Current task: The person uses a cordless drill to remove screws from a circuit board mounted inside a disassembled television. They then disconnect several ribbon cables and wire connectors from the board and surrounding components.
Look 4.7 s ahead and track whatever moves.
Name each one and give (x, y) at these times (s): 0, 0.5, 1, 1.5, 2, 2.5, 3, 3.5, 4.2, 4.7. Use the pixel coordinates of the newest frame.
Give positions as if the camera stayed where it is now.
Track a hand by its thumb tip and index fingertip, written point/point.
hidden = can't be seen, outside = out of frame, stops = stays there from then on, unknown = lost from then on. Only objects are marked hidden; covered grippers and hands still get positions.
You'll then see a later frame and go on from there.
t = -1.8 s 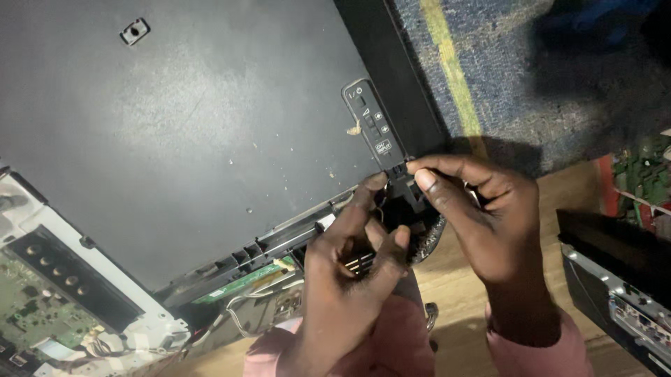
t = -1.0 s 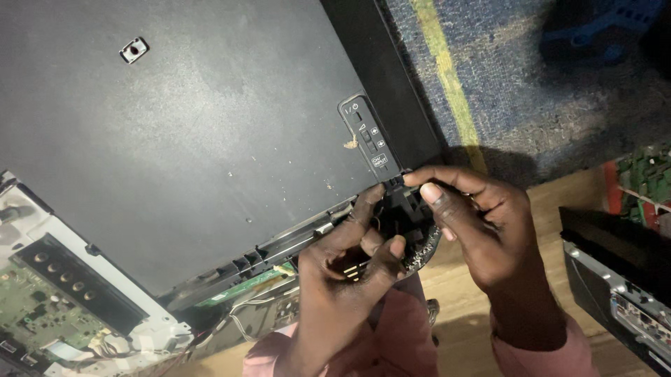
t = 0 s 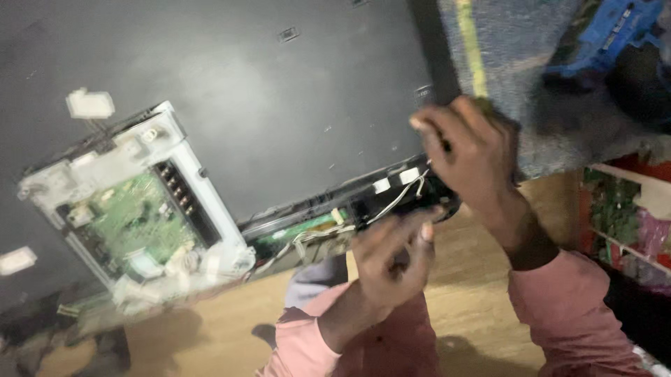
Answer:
green circuit board on metal bracket: (134, 218) (134, 218) (134, 218) (151, 222) (149, 231) (148, 242) (151, 231) (147, 234) (118, 256) (136, 234)
pale blue flat ribbon cable: (143, 262) (143, 262) (143, 262) (143, 262) (143, 262) (143, 262) (143, 262) (143, 262) (143, 262) (156, 261)
left hand: (426, 224)/(431, 207) (196, 330)/(198, 315) (105, 309)/(95, 300) (132, 269)/(133, 262) (139, 279)/(146, 280) (147, 292)/(157, 292) (137, 278)/(143, 270) (133, 283)/(138, 274) (141, 292)/(139, 283) (152, 276)/(155, 270)
right hand: (420, 118)/(422, 113) (540, 144)/(542, 121) (355, 242)/(352, 232) (242, 245)/(270, 240) (258, 244)/(268, 237) (262, 245)/(261, 240) (253, 251)/(263, 242) (254, 251)/(263, 245) (147, 277)/(142, 270) (177, 246)/(160, 239)

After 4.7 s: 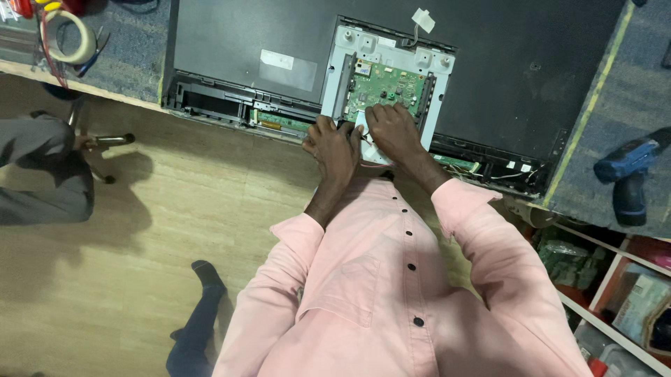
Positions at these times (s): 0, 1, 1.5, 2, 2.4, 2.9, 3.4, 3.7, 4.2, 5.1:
left hand: (360, 127)/(351, 127) (363, 129)/(351, 136) (362, 132)/(351, 135) (363, 134)/(352, 138) (362, 130)/(351, 140) (365, 132)/(350, 141) (365, 132)/(353, 138) (365, 131)/(345, 131) (365, 132)/(352, 138) (363, 132)/(351, 134)
right hand: (377, 122)/(371, 110) (370, 131)/(373, 136) (371, 131)/(372, 135) (372, 131)/(371, 134) (371, 131)/(371, 136) (371, 131)/(371, 138) (370, 132)/(369, 138) (369, 132)/(368, 139) (370, 131)/(371, 134) (376, 139)/(384, 134)

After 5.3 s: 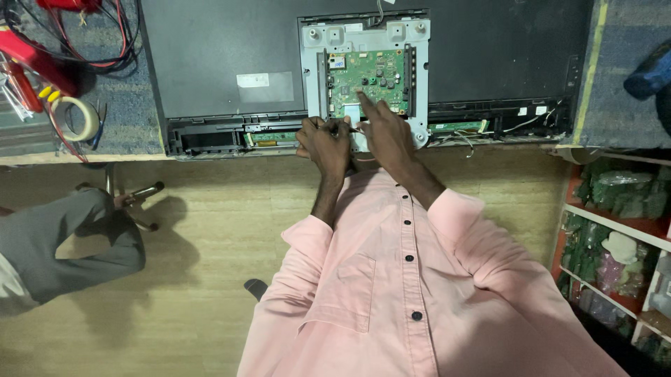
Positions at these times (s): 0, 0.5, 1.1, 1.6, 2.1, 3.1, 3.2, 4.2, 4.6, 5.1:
green circuit board on metal bracket: (366, 84) (366, 84) (367, 83) (364, 82) (364, 83) (369, 81) (370, 81) (367, 75) (363, 77) (347, 75)
pale blue flat ribbon cable: (352, 114) (352, 114) (353, 112) (351, 110) (351, 112) (355, 110) (355, 111) (354, 109) (348, 107) (333, 103)
left hand: (348, 121)/(339, 125) (349, 122)/(338, 125) (352, 119)/(344, 125) (350, 113)/(334, 116) (350, 117)/(327, 110) (353, 115)/(344, 119) (354, 114)/(343, 118) (354, 121)/(347, 121) (352, 116)/(343, 119) (330, 106)/(322, 113)
right hand: (361, 126)/(360, 97) (364, 129)/(366, 124) (358, 115)/(359, 121) (357, 115)/(359, 121) (356, 119)/(360, 121) (357, 117)/(362, 121) (357, 118)/(361, 121) (364, 103)/(364, 91) (374, 90)/(348, 86) (343, 85)/(321, 91)

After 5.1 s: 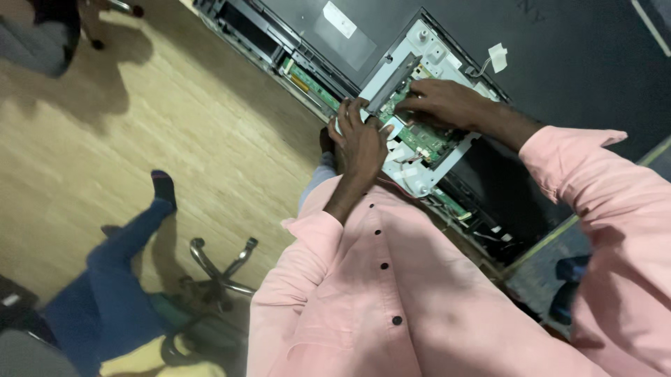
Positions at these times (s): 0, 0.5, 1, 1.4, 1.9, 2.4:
right hand: (416, 120)/(395, 107) (408, 122)/(390, 109) (411, 119)/(392, 110) (410, 115)/(388, 108) (407, 130)/(389, 108) (408, 125)/(389, 112)

